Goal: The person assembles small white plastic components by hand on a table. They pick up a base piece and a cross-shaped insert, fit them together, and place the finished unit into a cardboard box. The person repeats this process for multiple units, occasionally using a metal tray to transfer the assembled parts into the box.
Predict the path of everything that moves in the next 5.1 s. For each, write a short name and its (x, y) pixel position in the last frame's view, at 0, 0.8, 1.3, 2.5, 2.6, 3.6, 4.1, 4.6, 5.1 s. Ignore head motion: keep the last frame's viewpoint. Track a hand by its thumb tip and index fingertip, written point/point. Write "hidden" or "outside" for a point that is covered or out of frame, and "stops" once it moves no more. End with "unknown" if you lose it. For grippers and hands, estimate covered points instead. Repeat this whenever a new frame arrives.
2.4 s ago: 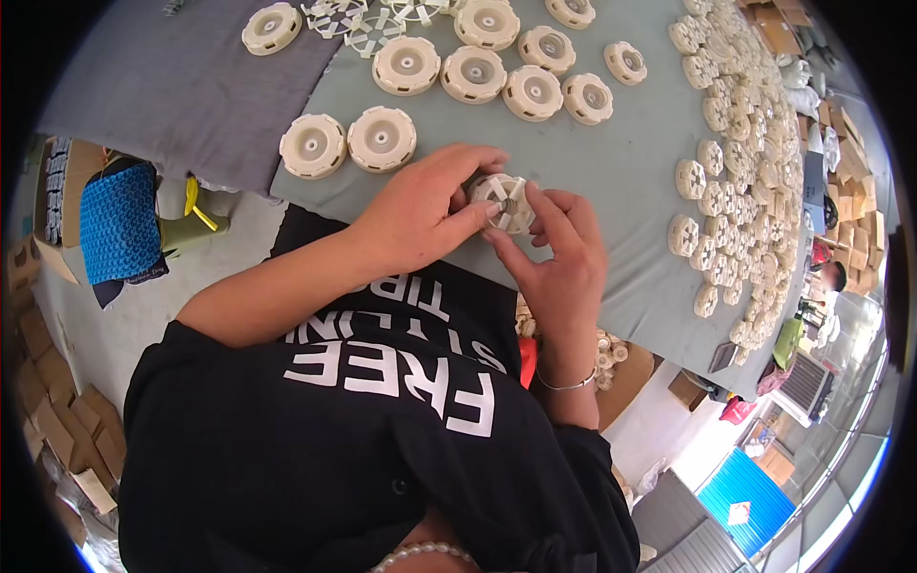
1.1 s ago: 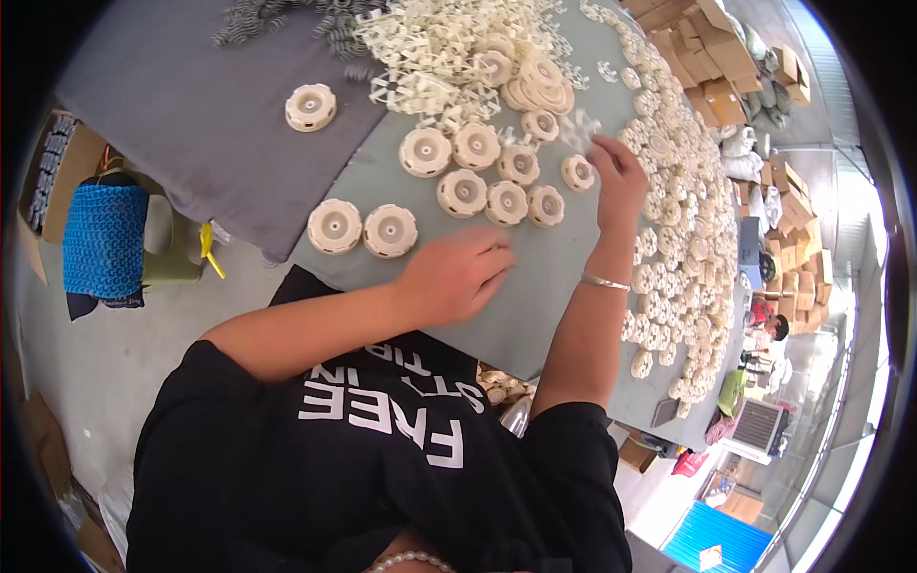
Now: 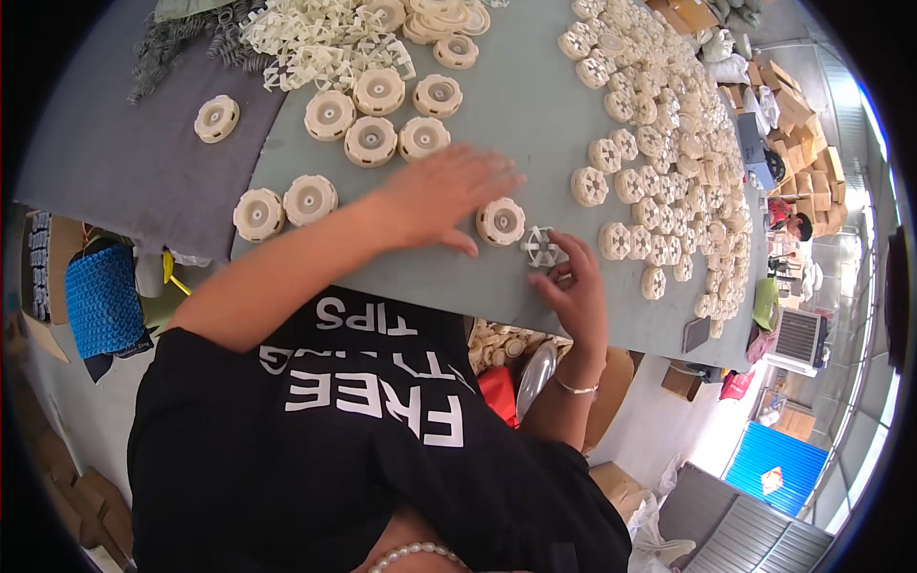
round cream plastic base: (500, 222) (482, 250) (536, 231) hidden hidden hidden hidden hidden hidden
round cream plastic base: (472, 129) (472, 129) (472, 129) (430, 238) (432, 238) (563, 107) hidden hidden hidden
round cream plastic base: (437, 96) (437, 96) (437, 96) (437, 96) (437, 96) (437, 96) (437, 96) (472, 109) (494, 144)
white spoked plastic insert: (540, 246) (514, 257) (535, 228) hidden hidden hidden hidden hidden hidden
white spoked plastic insert: hidden hidden hidden (517, 206) (482, 222) (563, 107) hidden hidden hidden
white spoked plastic insert: hidden hidden hidden hidden hidden hidden (541, 81) (541, 161) (521, 208)
left hand: (470, 232)/(518, 177) (476, 264)/(484, 224) (465, 273)/(489, 233) (433, 265)/(441, 205) (428, 255)/(430, 203) (433, 192)/(432, 132) (443, 197)/(439, 130) (469, 136)/(473, 83) (437, 97)/(452, 41)
right hand: (532, 280)/(555, 234) (506, 284)/(527, 237) (529, 250)/(547, 210) (514, 231)/(529, 187) (483, 252)/(494, 196) (361, 72)/(391, 45) (560, 108)/(576, 102) (537, 197)/(556, 181) (574, 220)/(582, 207)

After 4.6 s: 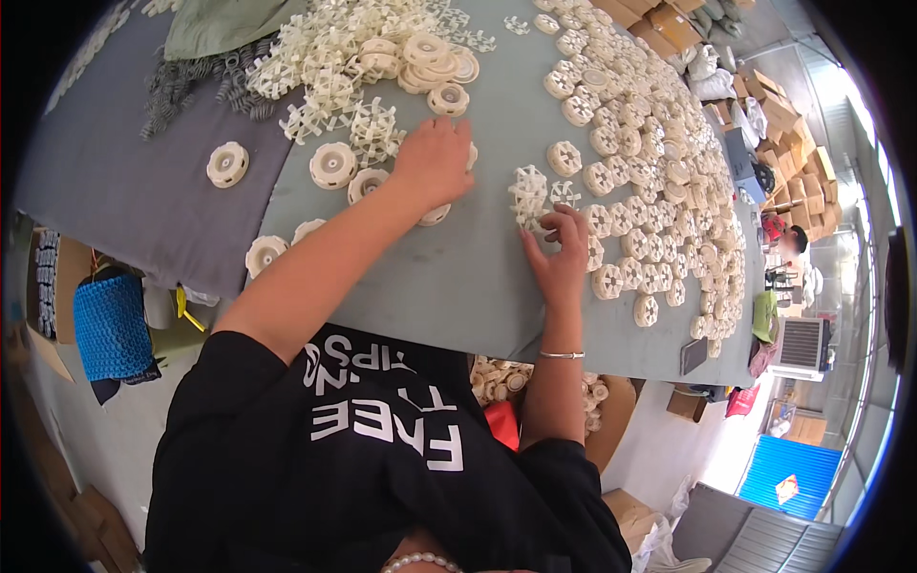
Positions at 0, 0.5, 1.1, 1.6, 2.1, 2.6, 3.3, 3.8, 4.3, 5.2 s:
round cream plastic base: (464, 155) (486, 188) (470, 238) (409, 303) (399, 297) (477, 266) hidden hidden hidden hidden
round cream plastic base: (433, 211) (433, 211) (433, 211) (433, 211) (433, 211) (433, 211) (429, 286) stops
round cream plastic base: (370, 188) (370, 188) (370, 188) (370, 188) (370, 188) (370, 188) (370, 188) (370, 188) (423, 223) (422, 220)
round cream plastic base: (308, 231) (308, 231) (308, 231) (308, 231) (308, 231) (308, 231) (308, 231) (308, 231) (339, 240) (322, 211)
white spoked plastic insert: (529, 203) (511, 250) (458, 301) (458, 308) (419, 301) (477, 264) hidden hidden hidden hidden
white spoked plastic insert: hidden (539, 251) (542, 268) (469, 264) (469, 264) (469, 264) (469, 264) (468, 288) (461, 254) (394, 157)
left hand: (463, 181)/(465, 129) (431, 145)/(444, 90) (462, 261)/(484, 217) (408, 332)/(427, 273) (402, 316)/(401, 273) (404, 307)/(416, 249) (421, 319)/(442, 262) (420, 306)/(433, 255) (413, 245)/(433, 189) (411, 231)/(413, 181)
right hand: (529, 237)/(546, 220) (564, 257)/(571, 244) (534, 286)/(556, 252) (455, 340)/(467, 290) (425, 331)/(438, 280) (483, 294)/(501, 250) (508, 289)/(517, 273) (491, 314)/(502, 275) (492, 288)/(507, 247) (449, 243)/(445, 201)

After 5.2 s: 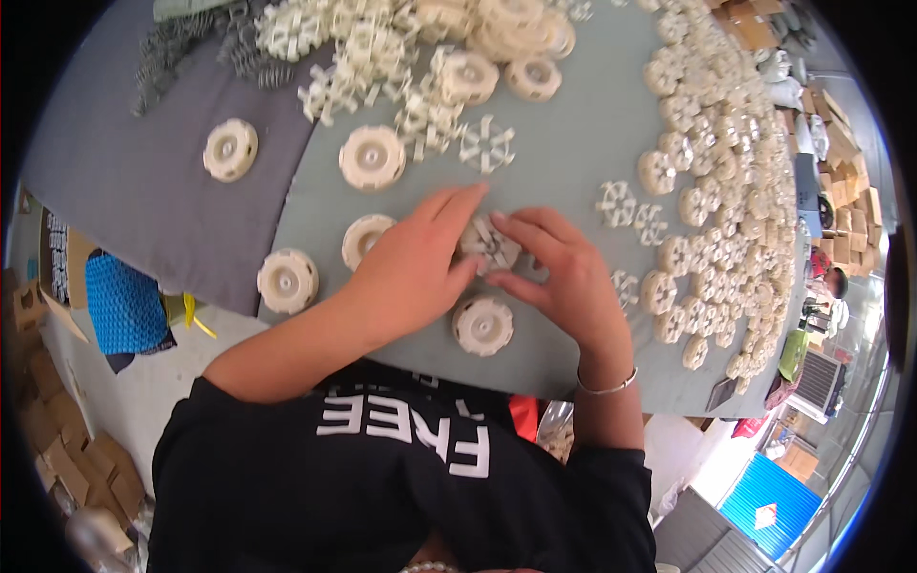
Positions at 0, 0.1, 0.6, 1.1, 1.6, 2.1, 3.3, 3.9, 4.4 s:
round cream plastic base: (489, 244) (578, 209) hidden hidden hidden hidden hidden hidden hidden
round cream plastic base: (533, 76) (533, 76) (543, 108) (511, 245) (510, 247) (512, 240) hidden hidden hidden
white spoked plastic insert: (490, 242) (588, 197) hidden hidden hidden hidden hidden hidden hidden
white spoked plastic insert: (616, 203) (616, 203) (616, 203) (575, 214) (559, 236) (514, 238) hidden hidden hidden
white spoked plastic insert: (651, 223) (651, 223) (651, 223) (651, 223) (651, 223) (651, 223) (542, 185) (539, 204) (539, 204)
tangled bunch of metal springs: hidden hidden hidden hidden hidden hidden hidden (409, 320) (424, 349)
left hand: (471, 252)/(482, 187) (467, 243)/(474, 178) (465, 233)/(485, 192) (495, 283)/(520, 209) (499, 265)/(523, 211) (494, 250)/(513, 190) (291, 91)/(286, 58) (412, 337)/(413, 300) (416, 312)/(437, 331)
right hand: (516, 269)/(519, 217) (587, 243)/(604, 198) (518, 126)/(546, 98) (569, 240)/(590, 193) (560, 266)/(575, 211) (514, 269)/(521, 217) (526, 224)/(528, 199) (437, 322)/(431, 298) (477, 329)/(482, 308)

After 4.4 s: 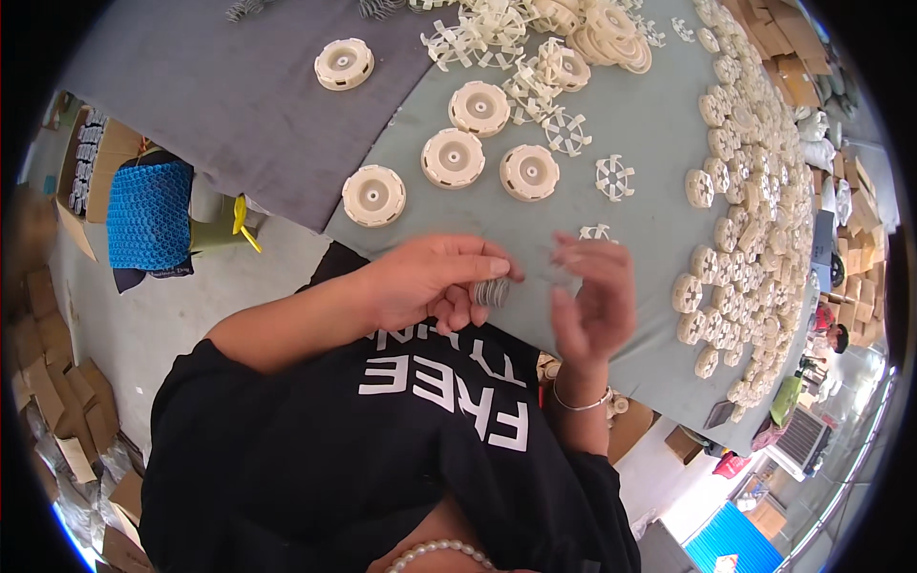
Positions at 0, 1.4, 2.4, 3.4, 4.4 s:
round cream plastic base: hidden (634, 49) (624, 237) (654, 271) (587, 305)
round cream plastic base: hidden hidden (558, 287) (520, 245) (520, 245)
white spoked plastic insert: (598, 236) (598, 236) (598, 236) (627, 333) (635, 325)
metal coil spring: (559, 272) hidden (632, 241) (654, 271) (587, 304)
left hand: (493, 252)/(504, 278) (610, 72)/(621, 22) (527, 332)/(556, 304) (606, 303)/(633, 266) (577, 324)/(603, 291)
right hand: (547, 277)/(561, 254) (639, 57)/(630, 66) (617, 249)/(630, 231) (645, 336)/(639, 323) (616, 346)/(648, 313)

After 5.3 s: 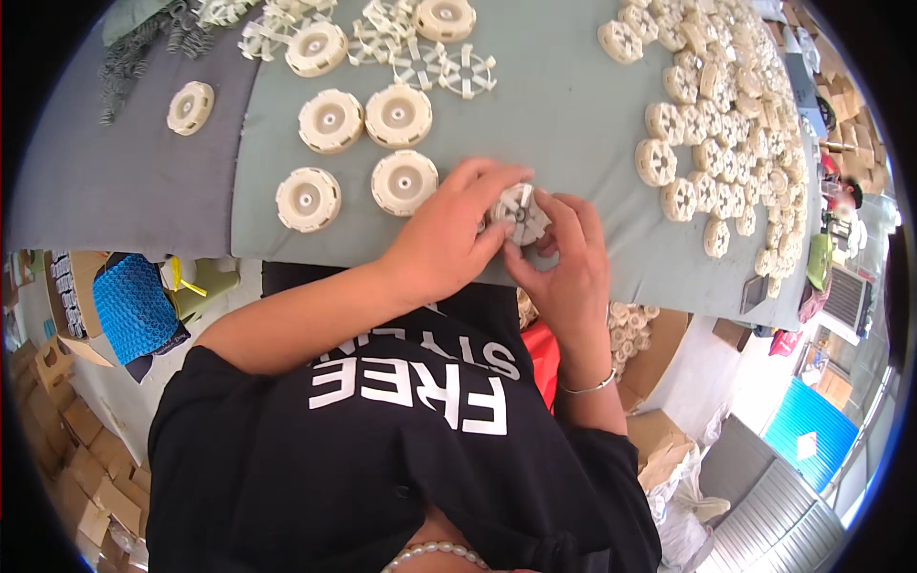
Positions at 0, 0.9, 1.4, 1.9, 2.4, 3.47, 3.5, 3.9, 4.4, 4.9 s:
round cream plastic base: (404, 182) (404, 182) (404, 182) (404, 182) (415, 192) (417, 194) (417, 194) (461, 211) (452, 204) hidden
white spoked plastic insert: (468, 72) (468, 72) (468, 72) (468, 72) (546, 132) (551, 176) (551, 176) (560, 184) (451, 203) hidden
white spoked plastic insert: (421, 64) (421, 64) (421, 64) (421, 64) (421, 64) (421, 64) (421, 64) (421, 64) (421, 64) (454, 97)
tangled bunch of metal springs: hidden (447, 201) (443, 215) (361, 205) hidden hidden hidden (421, 227) (412, 216) (396, 178)
metal coil spring: hidden hidden hidden (425, 191) (414, 191) (417, 195) (417, 194) (461, 211) hidden hidden
left hand: (508, 224)/(526, 173) (446, 228)/(469, 160) (429, 244)/(440, 193) (404, 218)/(414, 181) (411, 216)/(417, 168) (408, 238)/(409, 165) (409, 236)/(409, 162) (449, 242)/(458, 177) (445, 225)/(448, 173) (439, 167)/(446, 119)
right hand: (514, 241)/(539, 195) (480, 203)/(477, 170) (463, 235)/(469, 208) (438, 218)/(434, 181) (538, 156)/(546, 133) (434, 214)/(431, 181) (435, 213)/(430, 178) (549, 208)/(574, 157) (464, 243)/(468, 182) (472, 139)/(469, 93)

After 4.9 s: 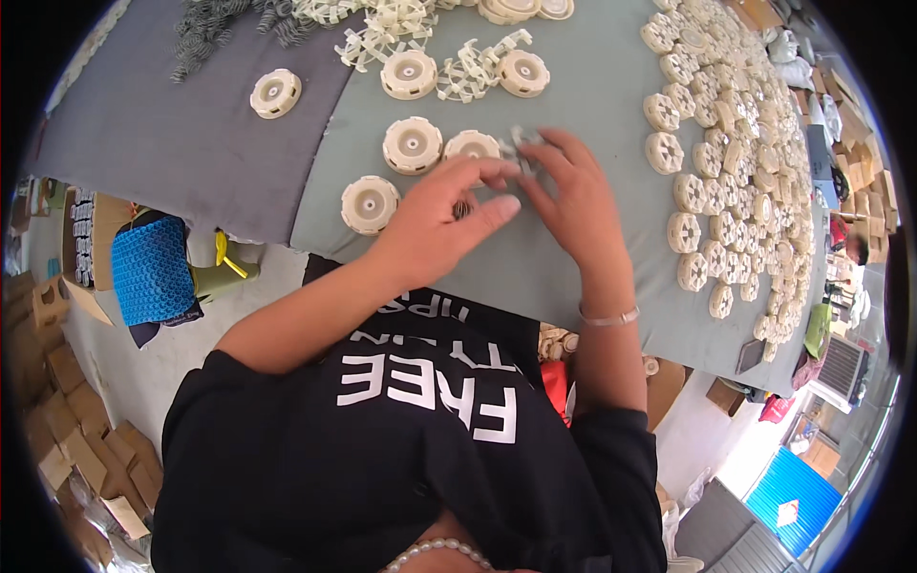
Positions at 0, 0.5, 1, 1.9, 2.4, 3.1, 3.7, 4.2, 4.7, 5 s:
round cream plastic base: (370, 203) (370, 203) (370, 203) (370, 203) (370, 203) (366, 205) (353, 187) (345, 174) stops
white spoked plastic insert: (523, 149) (527, 165) (527, 165) (527, 165) (527, 165) (564, 183) (585, 194) (548, 165) (466, 158) (468, 157)
tangled bunch of metal springs: (461, 209) (507, 237) (511, 233) (513, 243) (468, 248) hidden hidden (426, 229) hidden hidden
metal coil spring: hidden hidden hidden (525, 243) (471, 155) (468, 157) (466, 158) (466, 158) hidden hidden
left hand: (502, 207)/(511, 166) (512, 240)/(524, 198) (498, 246)/(510, 212) (502, 238)/(508, 231) (451, 251)/(471, 238) (386, 227)/(371, 169) (407, 136)/(417, 121) (442, 199)/(449, 204) (431, 217)/(462, 165) (435, 221)/(467, 164)
right hand: (523, 185)/(528, 145) (510, 259)/(524, 224) (517, 256)/(529, 226) (516, 264)/(529, 255) (484, 169)/(491, 152) (422, 150)/(418, 115) (594, 201)/(596, 193) (550, 193)/(556, 140) (480, 195)/(471, 131) (463, 216)/(482, 133)

